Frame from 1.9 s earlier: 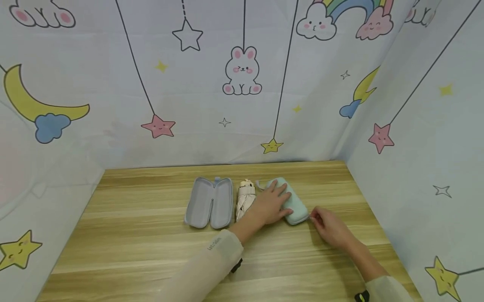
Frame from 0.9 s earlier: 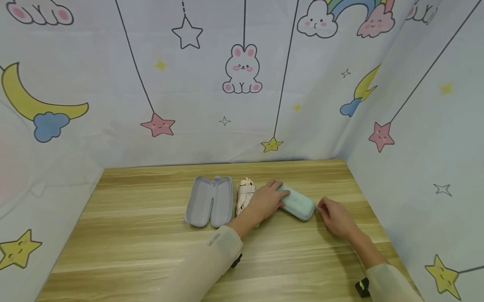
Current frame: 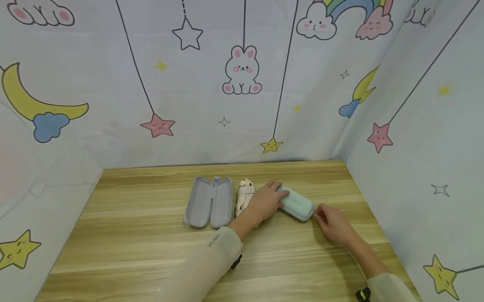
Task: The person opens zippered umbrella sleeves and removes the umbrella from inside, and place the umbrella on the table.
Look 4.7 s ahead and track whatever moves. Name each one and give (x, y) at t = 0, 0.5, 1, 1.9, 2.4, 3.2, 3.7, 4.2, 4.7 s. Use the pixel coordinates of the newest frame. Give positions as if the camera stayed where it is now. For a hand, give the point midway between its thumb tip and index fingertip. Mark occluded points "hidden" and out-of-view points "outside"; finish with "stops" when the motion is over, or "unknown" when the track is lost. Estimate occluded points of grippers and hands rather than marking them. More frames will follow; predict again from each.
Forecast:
right hand: (310, 215) (309, 216) (308, 218) (304, 221) (301, 221) (298, 221) (301, 220) (309, 210) (311, 202)

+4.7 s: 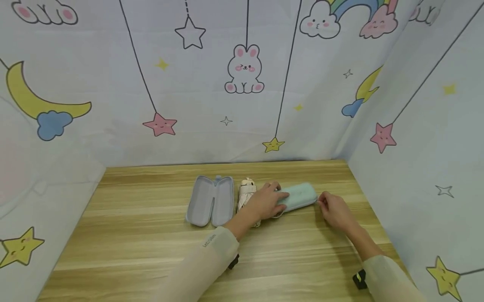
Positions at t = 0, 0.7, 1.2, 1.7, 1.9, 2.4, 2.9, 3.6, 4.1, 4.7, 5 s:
right hand: (313, 201) (311, 205) (309, 205) (307, 207) (307, 207) (306, 207) (305, 208) (304, 209) stops

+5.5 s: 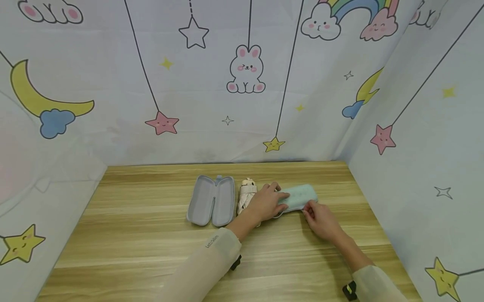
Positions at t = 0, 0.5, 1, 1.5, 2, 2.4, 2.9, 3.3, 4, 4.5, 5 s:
right hand: (298, 211) (297, 212) (293, 212) (291, 212) (289, 213) (290, 212) (300, 198) (301, 189) (298, 187) (299, 188) (300, 190)

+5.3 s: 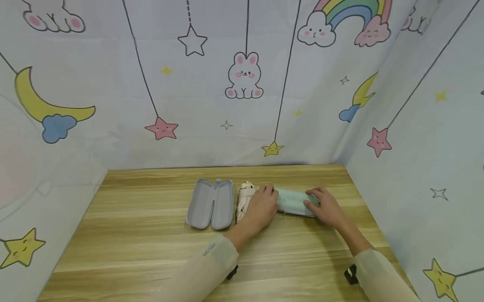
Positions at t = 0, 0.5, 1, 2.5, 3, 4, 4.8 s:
left hand: (272, 199) (274, 201) (277, 204) (285, 204) (286, 204) (294, 203) (294, 205)
right hand: (300, 196) (301, 200) (300, 203) (293, 214) (296, 210) (298, 205) (299, 206)

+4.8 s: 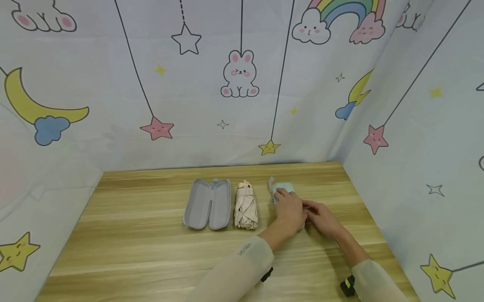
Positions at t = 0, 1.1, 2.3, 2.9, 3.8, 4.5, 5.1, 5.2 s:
left hand: (292, 203) (290, 202) (288, 200) (287, 200) (283, 197) (279, 192) stops

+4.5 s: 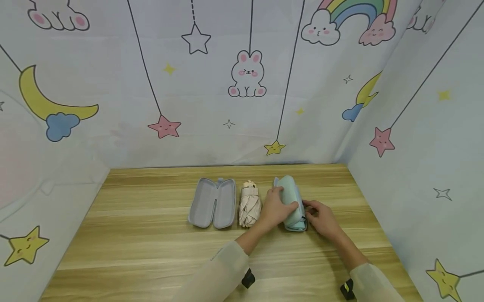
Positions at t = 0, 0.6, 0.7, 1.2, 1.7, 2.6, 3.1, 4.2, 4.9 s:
left hand: (285, 193) (283, 192) (284, 193) (282, 194) (283, 193) (287, 195) (283, 192) (269, 193) (266, 197)

